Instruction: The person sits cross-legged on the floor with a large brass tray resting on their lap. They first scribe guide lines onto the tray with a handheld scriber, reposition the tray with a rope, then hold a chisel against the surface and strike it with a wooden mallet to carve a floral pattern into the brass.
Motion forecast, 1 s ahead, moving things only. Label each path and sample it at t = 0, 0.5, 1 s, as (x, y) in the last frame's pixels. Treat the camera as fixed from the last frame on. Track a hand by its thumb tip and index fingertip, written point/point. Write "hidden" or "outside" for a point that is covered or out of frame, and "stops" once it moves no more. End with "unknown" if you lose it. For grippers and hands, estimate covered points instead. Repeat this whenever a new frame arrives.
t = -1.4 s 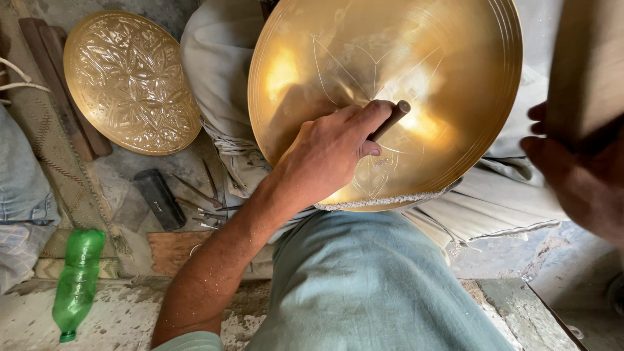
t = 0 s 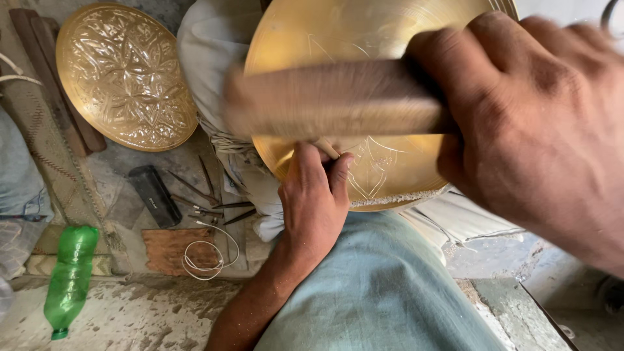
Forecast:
metal chisel: (328, 150) (318, 147) (341, 144)
flat wooden mallet: (375, 98) (441, 70) (425, 92)
left hand: (351, 157)/(327, 155) (350, 153)/(319, 150) (361, 150)/(337, 140)
right hand: (458, 117)/(436, 64) (484, 72)/(486, 42) (489, 98)/(455, 48)

